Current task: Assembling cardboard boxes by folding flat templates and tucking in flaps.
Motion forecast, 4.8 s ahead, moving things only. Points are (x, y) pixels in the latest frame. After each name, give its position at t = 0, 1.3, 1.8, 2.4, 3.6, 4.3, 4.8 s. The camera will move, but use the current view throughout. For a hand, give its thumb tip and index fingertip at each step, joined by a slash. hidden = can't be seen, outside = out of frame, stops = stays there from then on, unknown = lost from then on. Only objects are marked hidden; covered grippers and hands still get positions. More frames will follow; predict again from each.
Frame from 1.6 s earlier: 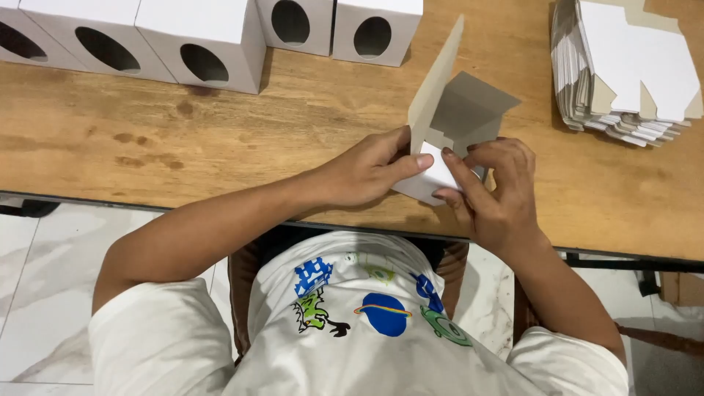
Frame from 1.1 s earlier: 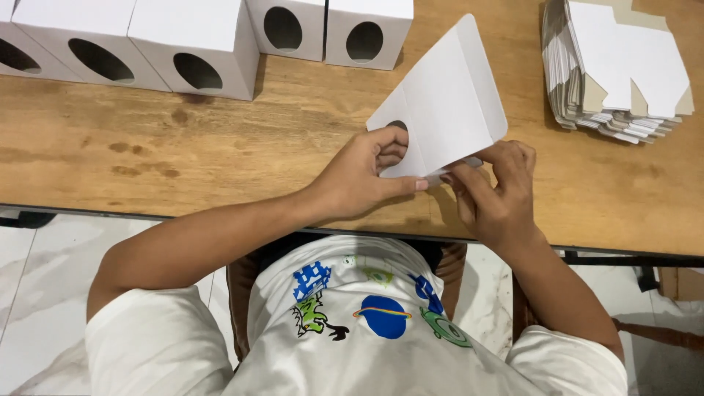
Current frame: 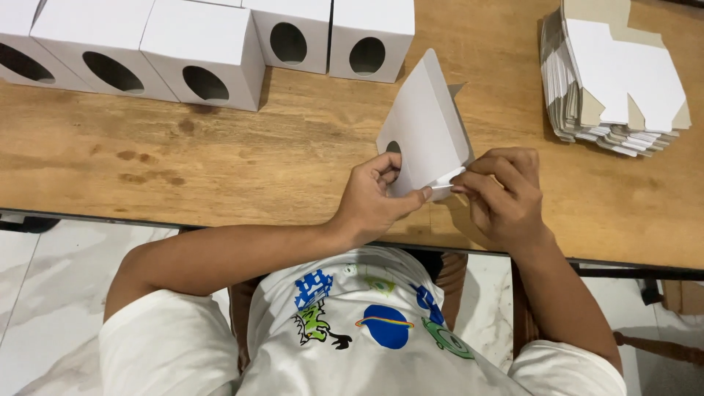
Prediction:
white cardboard box with oval window: (424, 143) (435, 184) (449, 155) (448, 140) (442, 133) (447, 151) (442, 163)
left hand: (430, 194)/(416, 175) (414, 143)/(403, 127) (439, 227)/(446, 198) (435, 196)/(433, 163) (431, 176)/(427, 177) (445, 208)/(456, 188) (409, 136)/(415, 87)
right hand: (454, 179)/(457, 183) (484, 211)/(496, 178) (462, 190)/(507, 153) (472, 166)/(511, 152) (469, 160)/(470, 169) (502, 146)/(503, 135) (499, 154)/(496, 159)

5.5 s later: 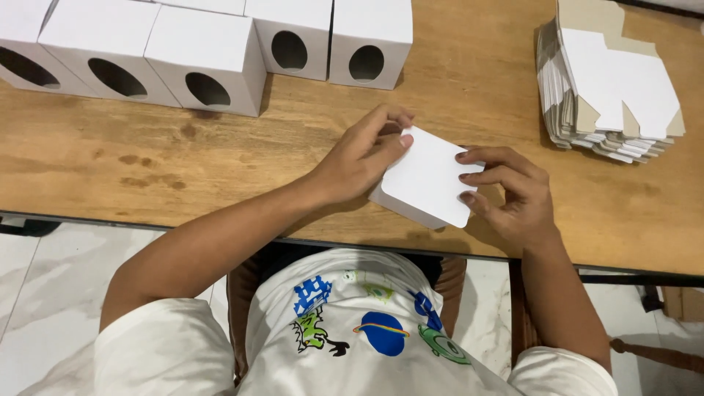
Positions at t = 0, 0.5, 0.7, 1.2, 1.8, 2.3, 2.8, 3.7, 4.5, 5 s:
white cardboard box with oval window: (426, 178) (446, 137) (448, 133) (444, 139) (440, 172) (435, 169) (425, 177) (429, 146) (429, 146) (441, 157)
left hand: (404, 140)/(415, 128) (422, 183)/(426, 169) (423, 179)/(424, 170) (437, 192)/(434, 187) (435, 184)/(433, 178) (428, 165)/(428, 160) (413, 123)/(414, 120) (419, 186)/(431, 147) (422, 174)/(438, 165) (420, 203)/(438, 141)
right hand: (462, 193)/(463, 181) (463, 180)/(471, 154) (455, 177)/(460, 162) (448, 181)/(454, 174) (458, 171)/(462, 149) (490, 166)/(491, 160) (439, 212)/(447, 163) (445, 165)/(444, 153) (456, 157)/(441, 159) (450, 181)/(450, 172)

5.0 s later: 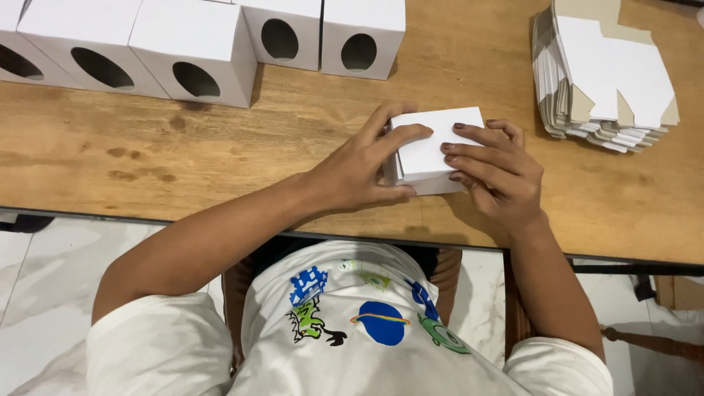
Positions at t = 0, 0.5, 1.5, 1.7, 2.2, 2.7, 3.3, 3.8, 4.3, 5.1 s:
white cardboard box with oval window: (437, 148) (438, 162) (444, 129) (442, 132) (424, 129) (316, 89) (284, 60) (272, 63) (245, 57) (235, 53)
left hand: (416, 195)/(433, 131) (418, 203)/(439, 139) (404, 148)/(428, 123) (403, 145)/(417, 136) (391, 136)/(386, 151) (277, 120)/(283, 112) (266, 108)/(259, 100) (269, 108)/(262, 95) (253, 102)/(240, 87) (435, 178)/(434, 163)
right hand: (446, 173)/(446, 164) (454, 188)/(450, 184) (450, 168)/(466, 144) (463, 156)/(464, 148) (443, 154)/(443, 144) (343, 121)/(323, 99) (311, 84)/(288, 64) (298, 86)/(274, 68) (274, 79)/(247, 59) (421, 112)/(413, 89)

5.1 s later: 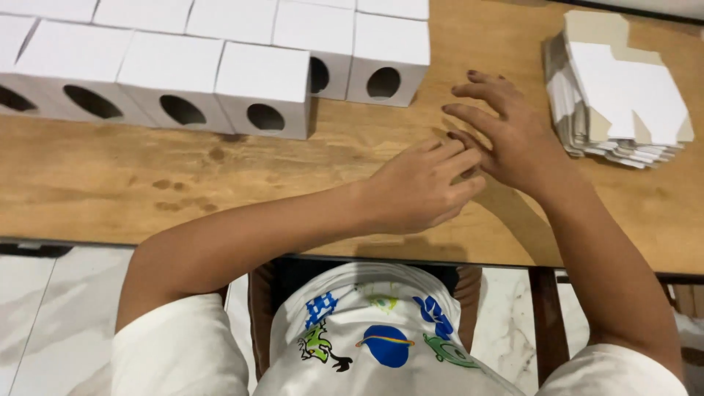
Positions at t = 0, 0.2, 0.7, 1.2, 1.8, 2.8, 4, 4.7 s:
white cardboard box template with oval window: (625, 86) (625, 86) (625, 86) (658, 67) (690, 37) (483, 179) (490, 168) (482, 174)
left hand: (469, 195)/(469, 180) (511, 185)/(525, 179) (532, 172)/(531, 167) (517, 171)/(513, 167) (541, 111)/(510, 78) (427, 96)/(487, 126) (452, 145)/(440, 148) (459, 169)/(464, 174)
right hand: (454, 131)/(446, 109) (571, 118)/(572, 95) (616, 116)/(630, 120) (637, 99)/(632, 83) outside (484, 211)/(498, 134) (496, 161)/(513, 105) (488, 166)/(488, 133)

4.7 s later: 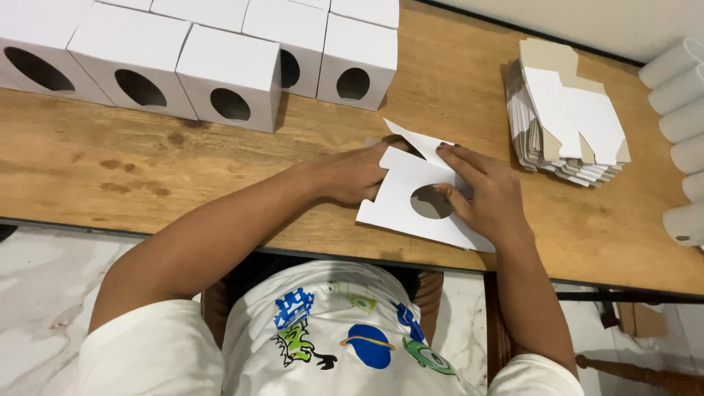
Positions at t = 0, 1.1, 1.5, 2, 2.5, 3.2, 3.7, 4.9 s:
white cardboard box template with oval window: (429, 189) (427, 180) (434, 190) (433, 199) (437, 193) (433, 177) (429, 178) (439, 154)
left hand: (405, 182)/(411, 187) (412, 180)/(411, 185) (414, 197)/(408, 208) (411, 200)/(403, 213) (414, 185)/(436, 188) (420, 170)/(420, 187) (414, 161)/(402, 194) (401, 166)/(419, 166)
right hand: (436, 182)/(436, 151) (448, 172)/(448, 163) (429, 176)/(428, 175) (423, 187)/(423, 179) (434, 182)/(438, 170) (446, 174)/(447, 157) (443, 173)/(447, 164) (448, 179)/(452, 176)

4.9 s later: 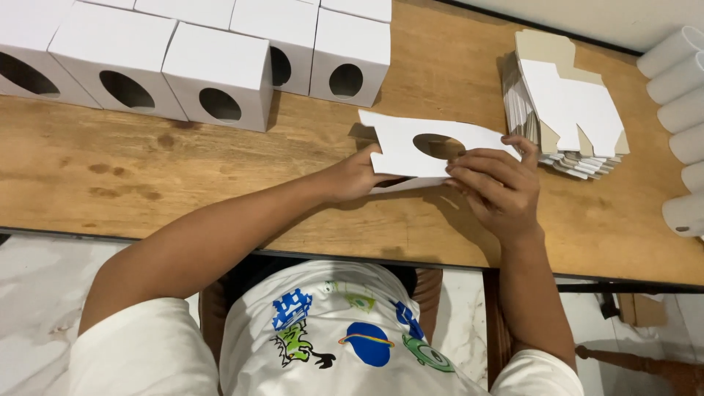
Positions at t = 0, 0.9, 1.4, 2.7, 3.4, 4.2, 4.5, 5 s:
left hand: (397, 164)/(415, 164) (425, 180)/(439, 195) (412, 230)/(423, 177) (417, 184)/(448, 146) (413, 169)/(419, 154) (417, 189)/(407, 79) (415, 173)/(425, 158) (423, 172)/(430, 161)
right hand: (444, 178)/(449, 174) (434, 172)/(436, 179) (477, 158)/(482, 158) (430, 176)/(439, 176) (460, 158)/(461, 163) (443, 164)/(445, 164) (435, 166)/(435, 163) (464, 157)/(456, 163)

